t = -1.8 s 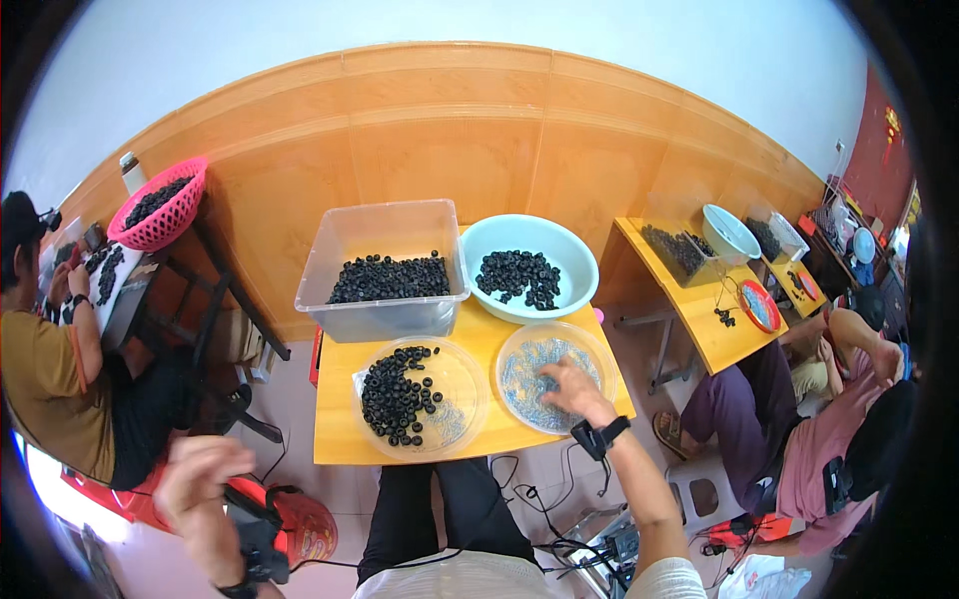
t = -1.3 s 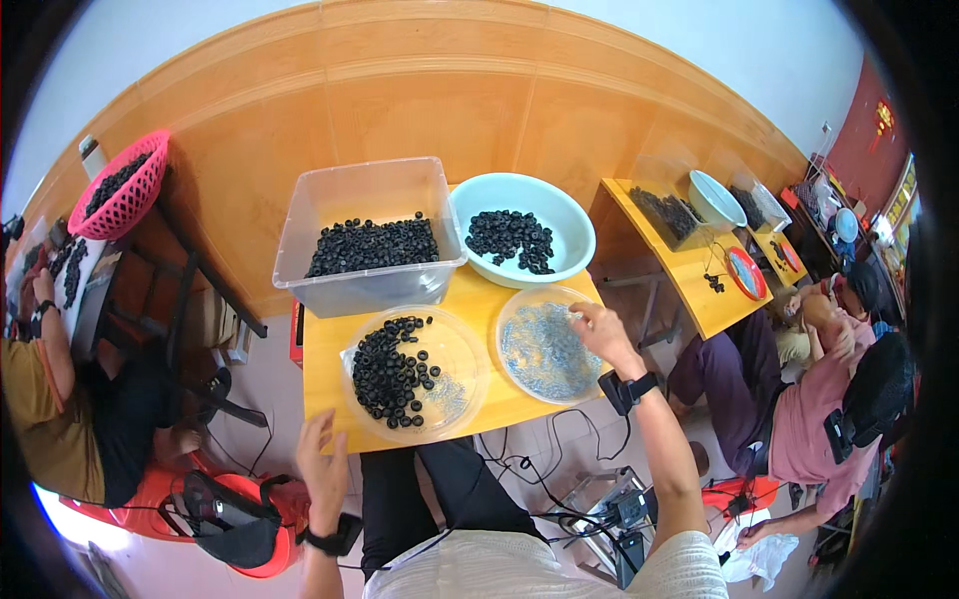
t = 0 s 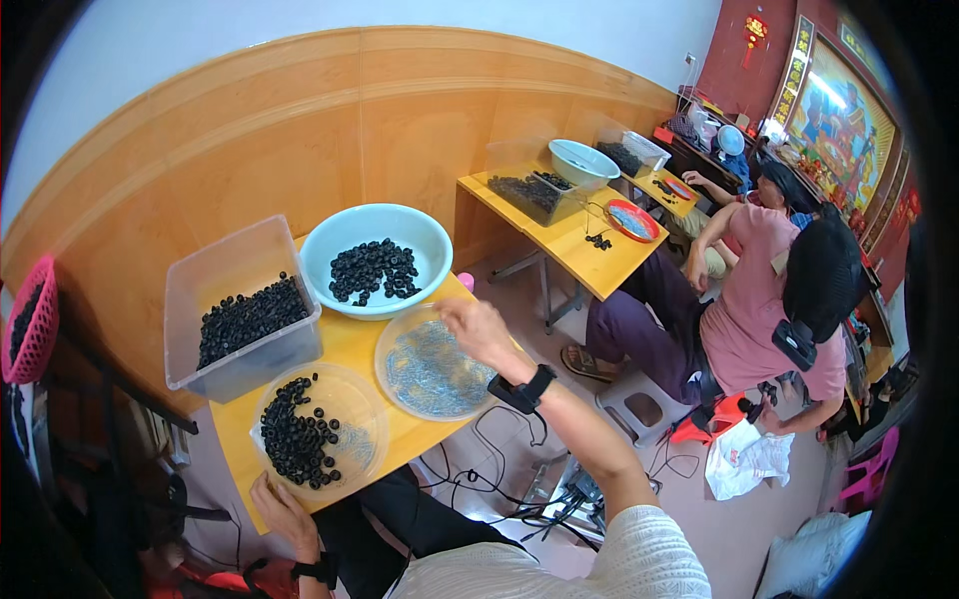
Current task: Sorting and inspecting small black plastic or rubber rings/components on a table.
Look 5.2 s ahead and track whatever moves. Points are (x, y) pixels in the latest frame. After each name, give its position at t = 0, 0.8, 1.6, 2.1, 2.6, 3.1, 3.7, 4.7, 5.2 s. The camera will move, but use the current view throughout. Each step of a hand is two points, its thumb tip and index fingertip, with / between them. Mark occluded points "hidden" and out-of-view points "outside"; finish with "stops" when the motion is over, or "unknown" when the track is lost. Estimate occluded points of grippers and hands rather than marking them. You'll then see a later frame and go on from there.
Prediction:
left hand: (279, 488)/(264, 476) (248, 489)/(235, 474) (413, 377)/(414, 365) (407, 339)/(408, 338) (413, 351)/(415, 341) (409, 356)/(416, 350) (422, 327)/(419, 322) (416, 330)/(416, 325) (383, 360)/(382, 354)
right hand: (447, 309)/(446, 303) (427, 355)/(423, 347) (448, 391)/(439, 373) (459, 328)/(451, 323) (450, 349)/(442, 334) (461, 371)/(456, 359) (465, 333)/(459, 322) (436, 324)/(435, 320) (462, 340)/(456, 333)

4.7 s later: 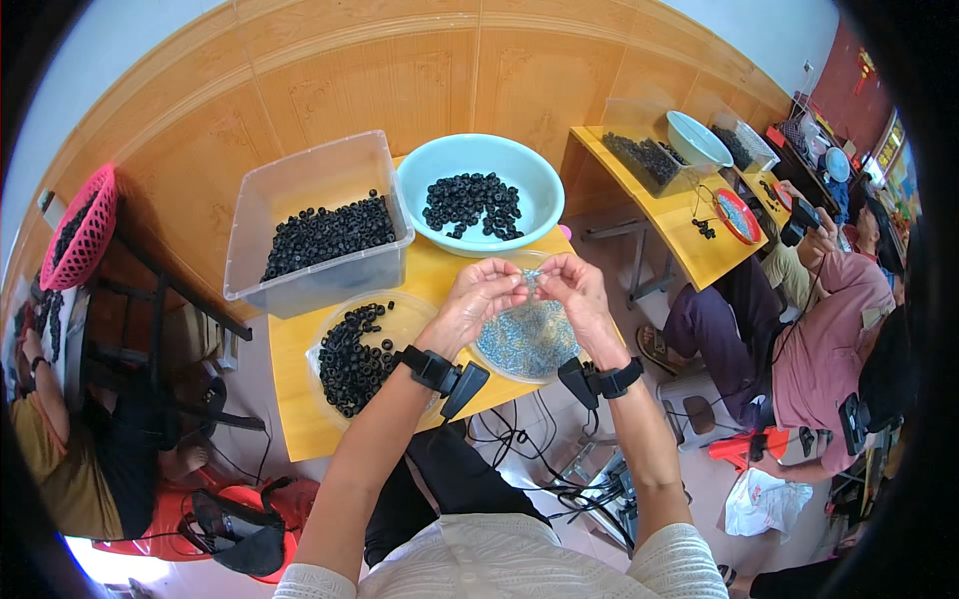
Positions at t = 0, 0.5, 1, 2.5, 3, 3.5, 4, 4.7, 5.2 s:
tangled clump of tiny metal springs: hidden hidden hidden (542, 272) (504, 310) (498, 335) (498, 328) (488, 326) (491, 320)
left hand: (516, 277)/(517, 272) (474, 303)/(473, 296) (387, 405)/(392, 398) (327, 453)/(332, 446) (410, 402)/(415, 379) (494, 337)/(494, 326) (488, 326)/(494, 321) (482, 326)/(483, 317) (486, 330)/(484, 313)
right hand: (540, 277)/(540, 271) (558, 298)/(552, 289) (554, 308)/(547, 302) (545, 270)/(542, 260) (514, 311)/(511, 298) (499, 342)/(500, 327) (505, 329)/(502, 320) (496, 327)/(494, 317) (497, 329)/(500, 314)

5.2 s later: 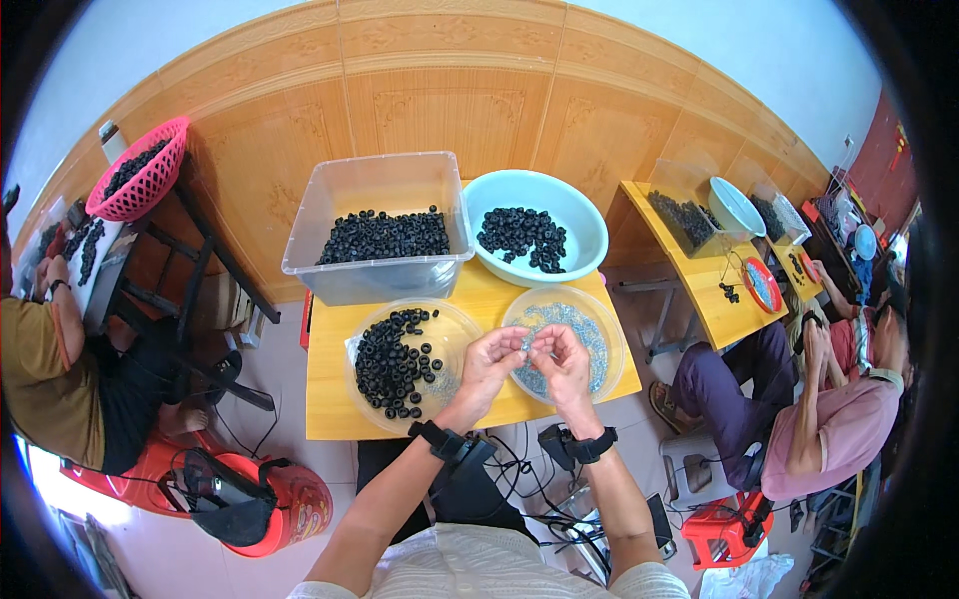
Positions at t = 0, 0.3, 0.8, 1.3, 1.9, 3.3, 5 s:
tangled clump of tiny metal springs: (529, 341) (527, 348) (558, 337) (571, 342) hidden hidden hidden
left hand: (523, 350)/(523, 334) (521, 345)/(527, 340) (492, 340)/(498, 330) (411, 377)/(422, 372) (347, 426)/(340, 404) (382, 458)/(388, 450) (382, 438)/(388, 430)
right hand: (532, 350)/(538, 337) (534, 348)/(536, 338) (572, 319)/(571, 312) (580, 344)/(575, 339) (473, 371)/(467, 360) (399, 454)/(389, 435) (478, 376)/(473, 366)

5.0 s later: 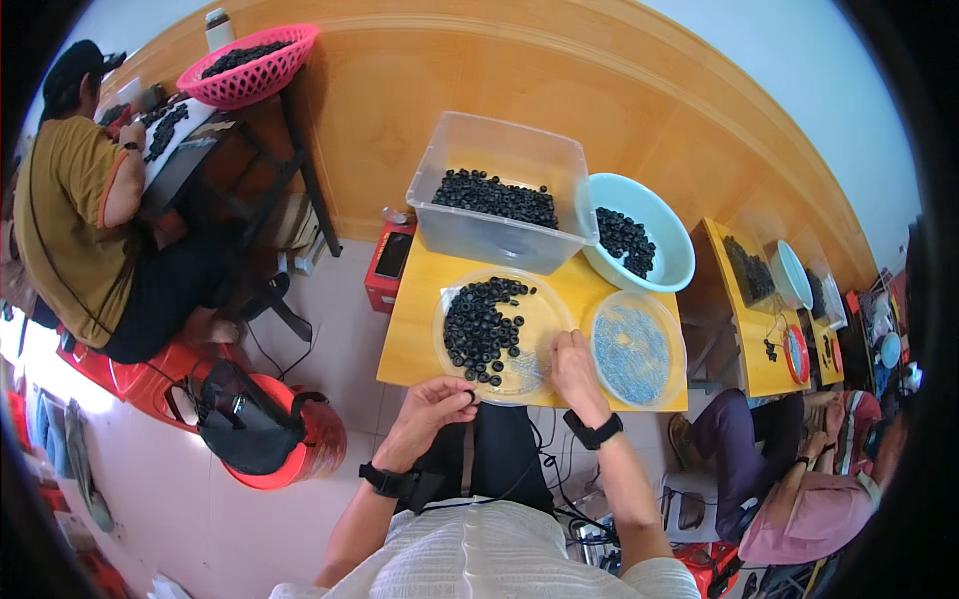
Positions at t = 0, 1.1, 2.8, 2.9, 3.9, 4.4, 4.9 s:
left hand: (464, 394)/(470, 387) (483, 400)/(488, 387) (470, 396)/(473, 382) (471, 397)/(473, 382) (472, 401)/(472, 389) (485, 403)/(483, 392) (475, 396)/(473, 385)
right hand: (557, 356)/(556, 346) (530, 373)/(525, 366) (496, 389)/(486, 379) (495, 390)/(485, 380) (495, 394)/(484, 383) (499, 393)/(493, 382) (498, 388)/(494, 379)

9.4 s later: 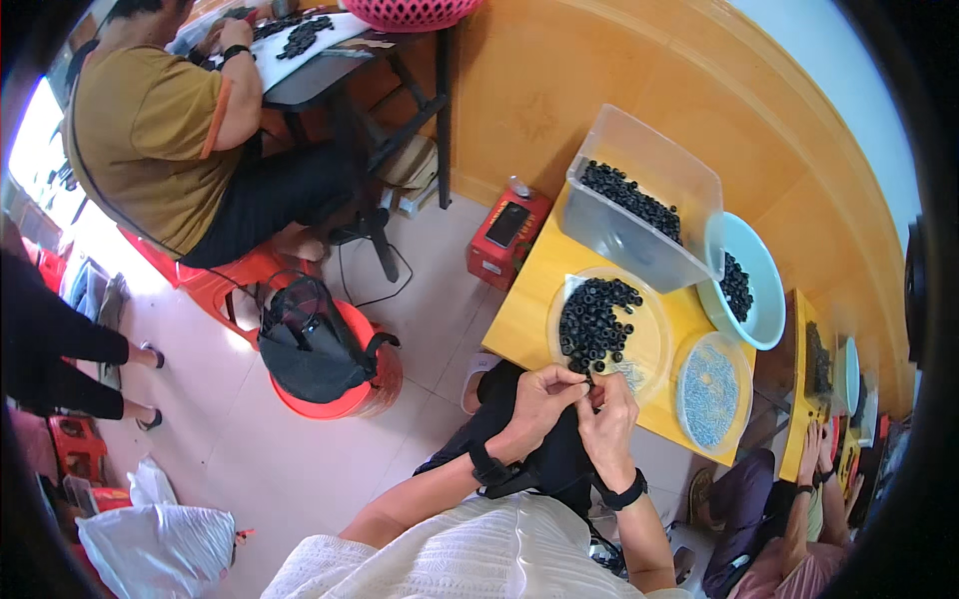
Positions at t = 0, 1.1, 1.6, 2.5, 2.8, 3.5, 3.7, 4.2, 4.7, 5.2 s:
small black ring: (589, 382) (571, 396) (574, 386) hidden hidden hidden hidden hidden hidden hidden
left hand: (582, 387)/(581, 381) (566, 392)/(576, 399) (565, 383)/(573, 381) (532, 349)/(544, 349) (533, 351)/(545, 349) (556, 365)/(564, 366) (580, 373)/(587, 372) (589, 364)/(596, 363) (582, 379)/(588, 384) (605, 360)/(606, 362)
right hand: (583, 394)/(592, 383) (568, 402)/(577, 399) (576, 394)/(585, 377) (666, 353)/(664, 339) (633, 362)/(630, 358) (630, 357)/(628, 354) (628, 356)/(628, 353) (599, 371)/(603, 369) (588, 395)/(595, 382) (615, 388)/(623, 378)

